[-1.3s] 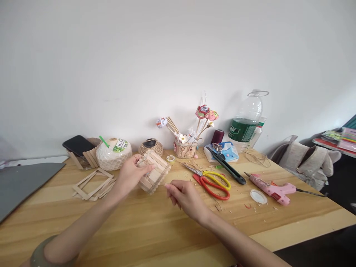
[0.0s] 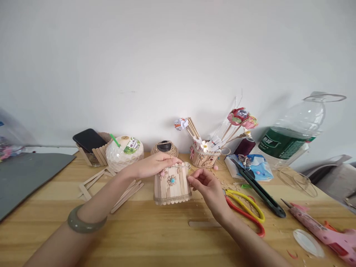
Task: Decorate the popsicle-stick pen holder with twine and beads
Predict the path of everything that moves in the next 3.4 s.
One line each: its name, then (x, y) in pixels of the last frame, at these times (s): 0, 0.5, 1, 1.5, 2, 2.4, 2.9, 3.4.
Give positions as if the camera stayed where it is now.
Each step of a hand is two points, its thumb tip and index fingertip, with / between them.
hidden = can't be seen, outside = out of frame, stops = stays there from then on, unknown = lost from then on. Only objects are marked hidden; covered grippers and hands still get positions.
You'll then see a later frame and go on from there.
popsicle-stick pen holder with blue and pink beads: (172, 184) (171, 186) (169, 188) (174, 187) (181, 181) (187, 178) (184, 180) (191, 167)
left hand: (180, 160)/(186, 166) (180, 171)/(185, 170) (178, 178)/(177, 173) (180, 188)/(178, 187) (183, 190)/(183, 187) (190, 192)/(188, 191) (184, 199)/(189, 199) (186, 163)/(183, 147)
right hand: (188, 176)/(195, 181) (202, 169)/(201, 169) (183, 191)/(186, 181) (177, 200)/(187, 170) (182, 192)/(192, 167) (187, 190)/(194, 167) (178, 202)/(190, 165) (199, 179)/(196, 160)

